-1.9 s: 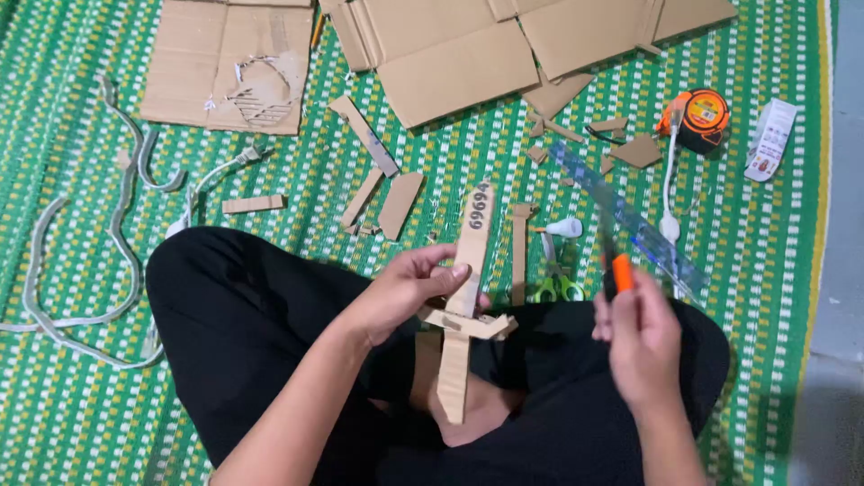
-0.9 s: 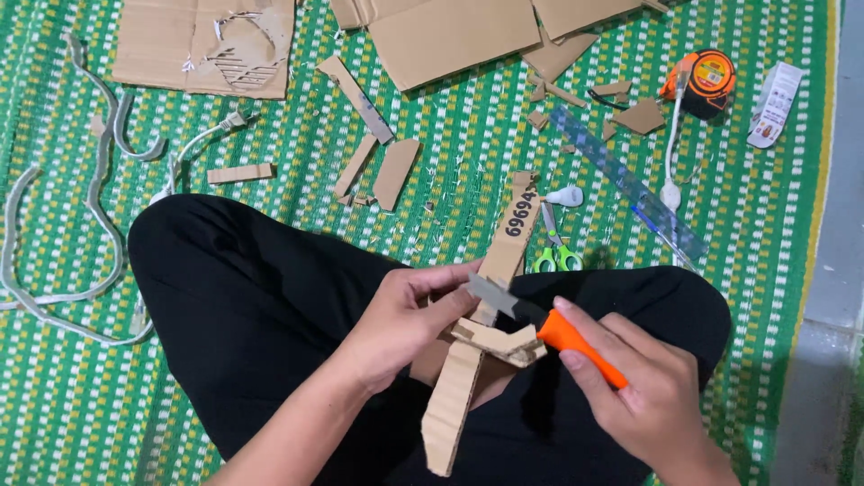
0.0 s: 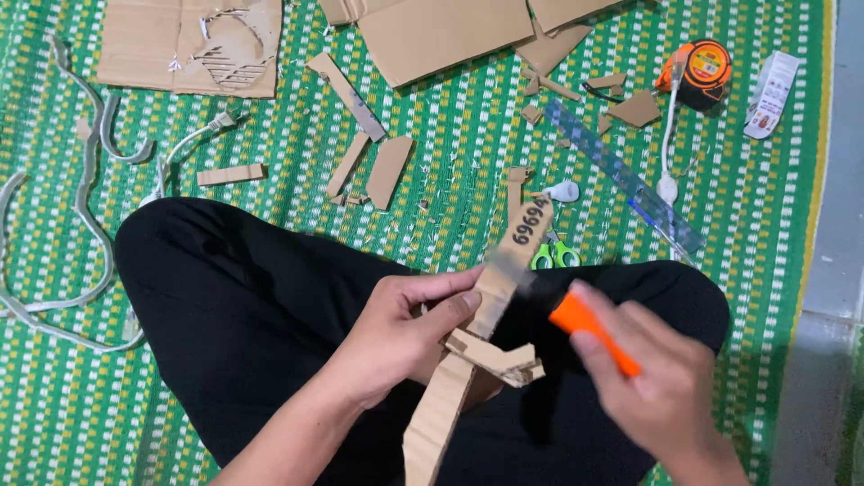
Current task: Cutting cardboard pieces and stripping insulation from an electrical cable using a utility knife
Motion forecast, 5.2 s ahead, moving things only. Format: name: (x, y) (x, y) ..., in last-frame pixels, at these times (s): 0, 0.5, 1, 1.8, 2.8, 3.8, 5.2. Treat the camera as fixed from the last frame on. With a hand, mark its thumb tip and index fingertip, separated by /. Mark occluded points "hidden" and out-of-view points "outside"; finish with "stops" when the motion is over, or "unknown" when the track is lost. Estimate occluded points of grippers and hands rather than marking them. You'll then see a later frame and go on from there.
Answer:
cardboard sword printed 69694: (481, 324) (478, 326) (483, 328) (488, 334) (494, 338) (507, 347) (510, 349)
orange utility knife: (570, 315) (554, 348) (569, 337) (573, 349) (598, 329) (587, 351) (592, 394)
left hand: (468, 302)/(486, 278) (458, 302)/(488, 271) (472, 302)/(495, 278) (477, 314)/(502, 288) (476, 320)/(503, 286) (486, 333)/(507, 305) (484, 336)/(523, 294)
right hand: (583, 334)/(580, 290) (567, 366)/(563, 320) (579, 358)/(579, 310) (586, 370)/(588, 318) (606, 354)/(612, 304) (597, 371)/(606, 321) (605, 424)/(611, 363)

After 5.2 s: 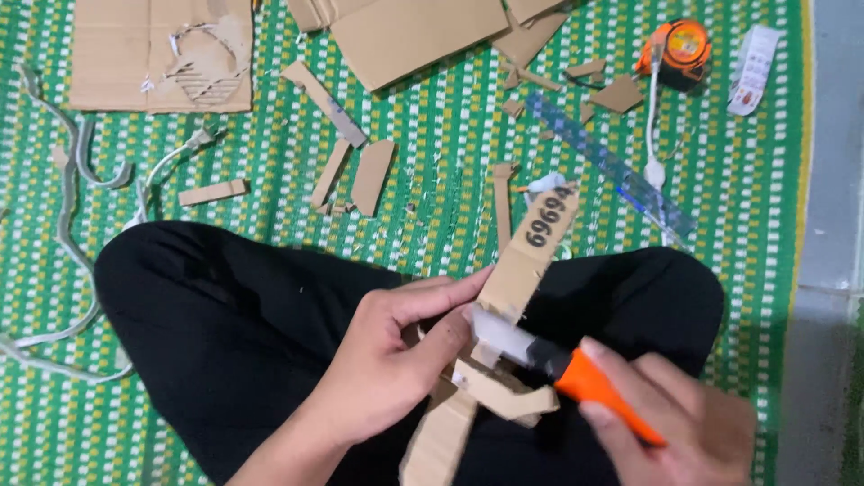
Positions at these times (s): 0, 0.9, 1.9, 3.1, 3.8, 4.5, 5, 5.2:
cardboard sword printed 69694: (489, 337) (495, 339) (477, 285) (459, 246) (455, 248) (447, 245) stops
orange utility knife: (578, 375) (593, 335) (563, 269) (560, 245) (555, 228) (556, 237) (553, 246) (567, 248)
left hand: (462, 327)/(499, 282) (469, 328)/(498, 290) (460, 280)/(489, 229) (472, 219)/(490, 227) (466, 216)/(474, 225) (454, 213)/(464, 223) (457, 226)/(470, 240) (456, 217)/(476, 236)
right hand: (593, 403)/(595, 343) (601, 359)/(613, 304) (569, 294)/(567, 251) (541, 246)/(567, 249) (553, 238)/(560, 224) (548, 251)/(546, 224) (546, 262)/(550, 227) (547, 266)/(573, 235)

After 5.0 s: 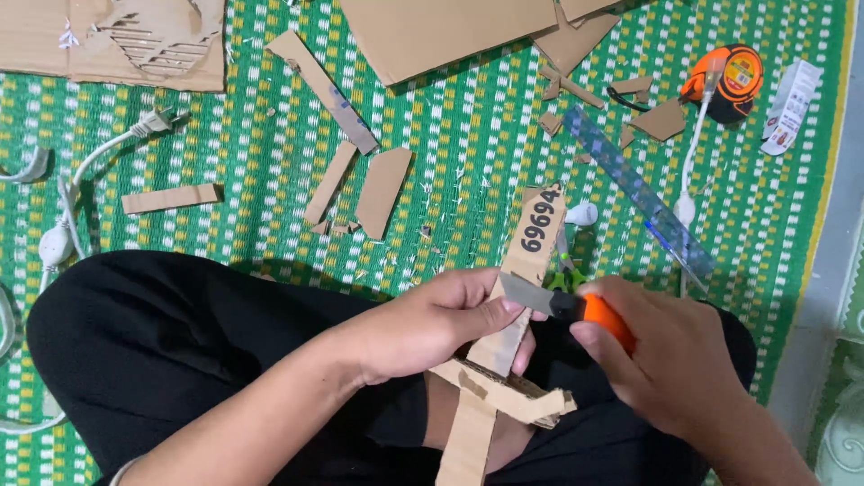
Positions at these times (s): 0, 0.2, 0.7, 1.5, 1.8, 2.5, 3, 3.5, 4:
cardboard sword printed 69694: (499, 340) (502, 340) (506, 342) (497, 326) (490, 322) (495, 317) (500, 336) stops
orange utility knife: (594, 315) (602, 313) (606, 315) (595, 307) (593, 305) (595, 296) (614, 290) (631, 293) (634, 295)
left hand: (514, 306)/(531, 327) (522, 302)/(544, 329) (526, 313)/(547, 334) (512, 297)/(535, 313) (507, 293)/(527, 317) (508, 287)/(527, 310) (520, 311)/(529, 340) (521, 314)/(533, 338) (522, 319)/(532, 341)
right hand: (585, 333)/(589, 290) (580, 331)/(608, 297) (588, 333)/(621, 311) (573, 308)/(612, 304) (570, 316)/(601, 293) (574, 307)/(605, 291) (588, 292)/(627, 290) (609, 298)/(644, 282) (607, 302)/(650, 291)

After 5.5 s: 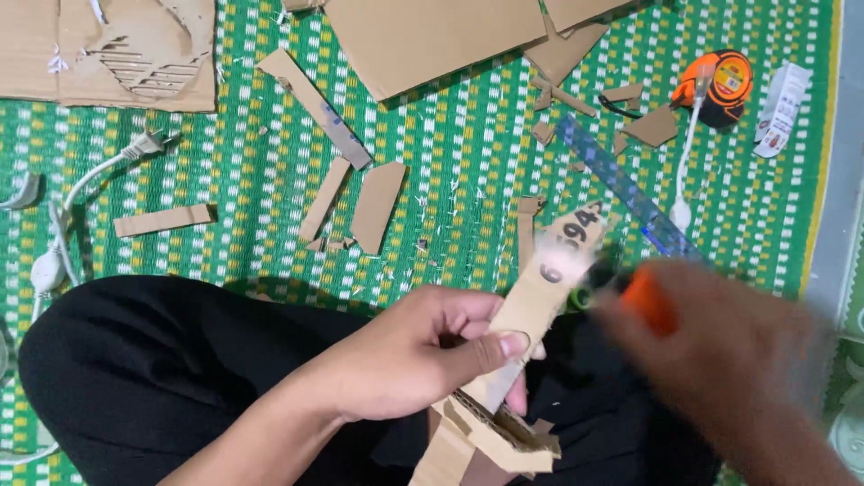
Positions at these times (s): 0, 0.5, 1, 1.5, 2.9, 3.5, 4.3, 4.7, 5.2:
cardboard sword printed 69694: (501, 364) (496, 363) (499, 366) (501, 360) (497, 352) (500, 358) (500, 361) (491, 353) (493, 348)
orange utility knife: (640, 296) (632, 300) (605, 330) (627, 312) (732, 208) (614, 293) (608, 305) (616, 273) (624, 290)
left hand: (516, 345)/(518, 378) (511, 339)/(516, 371) (510, 345)/(528, 363) (512, 342)/(519, 365) (510, 320)/(505, 352) (518, 333)/(531, 328) (506, 304)/(495, 344) (508, 302)/(509, 320) (508, 306)/(533, 283)
right hand: (612, 302)/(657, 289) (602, 316)/(650, 311) (574, 337)/(619, 324) (602, 328)/(629, 295) (699, 174)/(712, 166) (586, 298)/(602, 275) (578, 322)/(593, 288) (598, 283)/(597, 306) (605, 291)/(605, 295)

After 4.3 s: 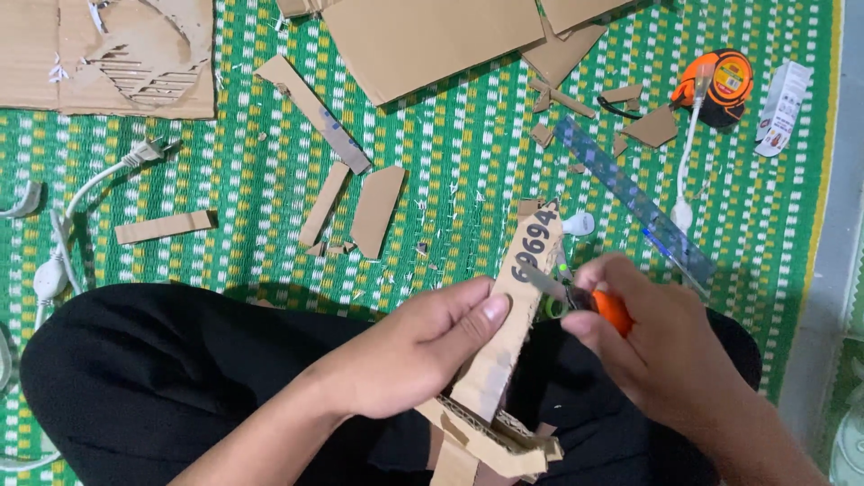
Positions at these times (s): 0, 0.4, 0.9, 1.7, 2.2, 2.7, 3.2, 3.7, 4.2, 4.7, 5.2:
cardboard sword printed 69694: (494, 364) (485, 357) (487, 352) (486, 352) (488, 344) (497, 332) (504, 338) (523, 322) (503, 314) (507, 321) (499, 313)
orange utility knife: (602, 306) (610, 275) (618, 292) (616, 296) (693, 264) (582, 347) (592, 337) (625, 275) (570, 333) (575, 340) (563, 336)
left hand: (499, 308)/(489, 348) (502, 306)/(503, 324) (502, 309)/(527, 286) (500, 305)/(526, 285) (501, 295)/(523, 288) (496, 314)/(507, 274) (501, 310)/(516, 261) (514, 332)/(509, 327) (497, 310)/(503, 315) (499, 335)/(519, 284) (487, 325)/(513, 290)
right hand: (573, 325)/(587, 291) (592, 285)/(591, 308) (599, 293)/(599, 297) (593, 297)/(599, 310) (680, 249)/(669, 270) (574, 368)/(557, 288) (566, 358)/(555, 316) (573, 262)/(585, 263) (570, 339)/(552, 335) (562, 353)/(557, 318) (567, 358)/(546, 316)

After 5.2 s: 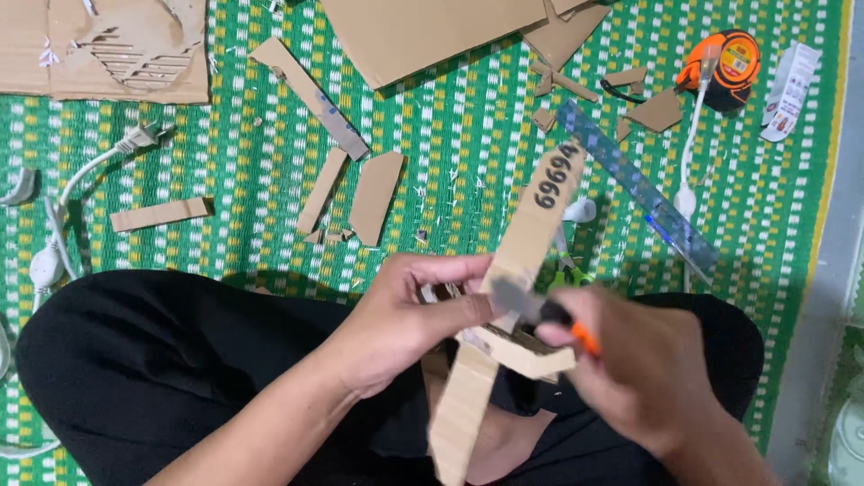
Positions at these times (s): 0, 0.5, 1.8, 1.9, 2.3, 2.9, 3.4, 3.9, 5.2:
cardboard sword printed 69694: (502, 300) (506, 303) (513, 296) (517, 294) (514, 290) (492, 262) (501, 264) (507, 265) (508, 292)
orange utility knife: (567, 324) (581, 299) (582, 282) (588, 279) (596, 287) (637, 254) (559, 267) (588, 273) (585, 270)
left hand: (491, 311)/(517, 277) (497, 307)/(520, 273) (501, 305)/(521, 268) (506, 298)/(527, 270) (501, 302)/(521, 257) (479, 268)/(491, 232) (486, 282)/(506, 237) (490, 283)/(504, 241) (501, 296)/(516, 256)
right hand: (571, 346)/(550, 303) (565, 308)/(578, 281) (562, 289)/(591, 261) (571, 286)/(593, 264) (577, 291)/(598, 264) (624, 258)/(625, 261) (572, 274)/(563, 313) (590, 284)/(591, 324) (562, 269)/(587, 277)

